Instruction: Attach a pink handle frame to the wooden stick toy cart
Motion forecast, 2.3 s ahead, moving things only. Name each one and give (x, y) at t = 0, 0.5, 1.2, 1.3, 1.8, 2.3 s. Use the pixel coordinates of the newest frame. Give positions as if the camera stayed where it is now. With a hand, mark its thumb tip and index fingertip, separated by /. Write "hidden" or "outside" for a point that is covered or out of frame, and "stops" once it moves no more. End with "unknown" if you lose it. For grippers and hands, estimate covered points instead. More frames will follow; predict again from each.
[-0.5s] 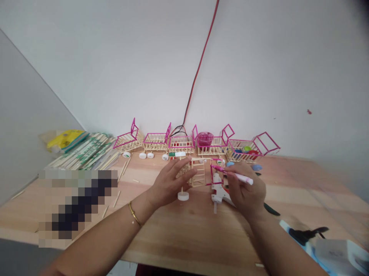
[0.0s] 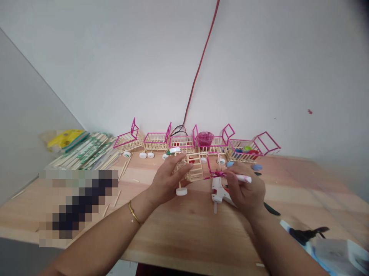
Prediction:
left hand: (187, 178)/(193, 166) (187, 177)/(192, 166) (189, 179)/(193, 166) (189, 180)/(194, 169) (190, 184)/(197, 172) (190, 183)/(197, 172)
right hand: (228, 171)/(225, 177) (228, 171)/(224, 176) (229, 172)/(225, 175) (231, 171)/(225, 171) stops

